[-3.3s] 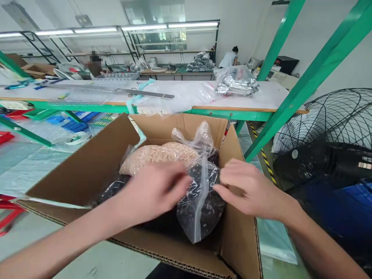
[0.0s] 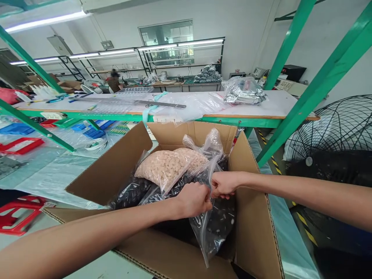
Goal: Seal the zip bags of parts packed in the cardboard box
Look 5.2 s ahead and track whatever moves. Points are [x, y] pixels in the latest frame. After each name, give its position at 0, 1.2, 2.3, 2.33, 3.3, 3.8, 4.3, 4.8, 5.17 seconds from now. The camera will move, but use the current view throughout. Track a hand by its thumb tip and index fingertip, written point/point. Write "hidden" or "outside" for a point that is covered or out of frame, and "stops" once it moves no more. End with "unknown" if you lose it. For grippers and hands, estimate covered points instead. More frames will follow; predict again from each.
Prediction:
clear zip bag of black parts: [213, 215] [214, 207] [215, 212] [215, 212] [216, 215] [214, 206] [215, 190] [217, 211] [217, 211]
small black plastic part: hidden hidden hidden hidden [212, 195] [212, 189] [211, 183] [210, 177] [210, 176]
left hand: [205, 202]/[203, 203] [201, 191]/[199, 194] [213, 207]/[215, 208] [214, 207]/[217, 205] [211, 199]/[211, 196] unknown

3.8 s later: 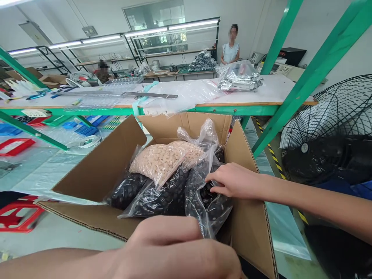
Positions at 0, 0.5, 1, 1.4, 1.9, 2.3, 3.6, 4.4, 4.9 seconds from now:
clear zip bag of black parts: [208, 198] [209, 182] [209, 203] [209, 203] [209, 203] [209, 203] [206, 201] stops
small black plastic part: [204, 182] [203, 176] [202, 170] [203, 169] [203, 172] [203, 176] [216, 185] hidden hidden
right hand: [213, 190]/[209, 183] [213, 190]/[212, 185] [207, 188]/[210, 185] [204, 178]/[211, 181] [208, 186]/[214, 185] [207, 184]/[210, 184] [217, 190]/[216, 189] [217, 190]/[217, 192] [216, 190]/[214, 191]

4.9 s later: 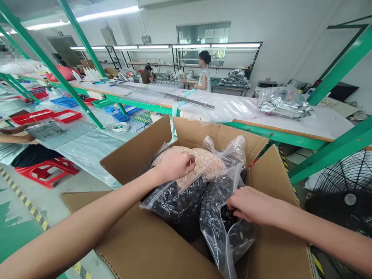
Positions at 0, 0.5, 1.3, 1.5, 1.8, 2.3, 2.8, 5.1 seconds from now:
left hand: [193, 164]/[191, 167] [199, 181]/[192, 171] [197, 173]/[193, 174] [196, 172]/[192, 174] [195, 172]/[192, 175] [194, 173]/[191, 176] [195, 174]/[191, 176] [236, 198]/[227, 193]
right hand: [240, 213]/[237, 213] [240, 215]/[237, 214] [238, 214]/[238, 213] [238, 214]/[239, 212] [238, 214]/[238, 212] [237, 214]/[238, 212] [241, 212]/[239, 209] [272, 248]/[268, 252]

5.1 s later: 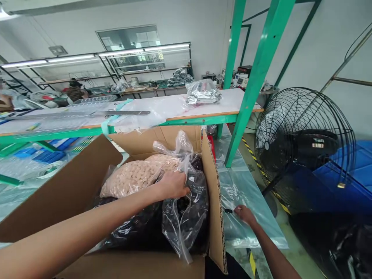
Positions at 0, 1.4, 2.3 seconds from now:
clear zip bag of black parts: [185, 211] [183, 207] [182, 202]
right hand: [238, 209]/[237, 214] [183, 173]/[184, 173] [184, 171]/[183, 174]

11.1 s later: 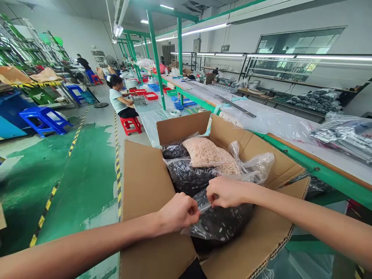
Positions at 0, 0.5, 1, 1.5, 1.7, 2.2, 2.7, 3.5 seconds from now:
left hand: [196, 215]/[193, 221] [202, 211]/[199, 213] [206, 209]/[202, 210] [207, 207]/[204, 208] [211, 204]/[208, 205] [205, 212]/[199, 213] [199, 213]/[191, 217] [192, 215]/[181, 220]
right hand: [216, 204]/[214, 207] [217, 202]/[215, 205] [218, 202]/[216, 203] [219, 201]/[217, 199] [222, 197]/[219, 198] [220, 200]/[218, 199] [220, 198]/[218, 197] [219, 194]/[218, 191]

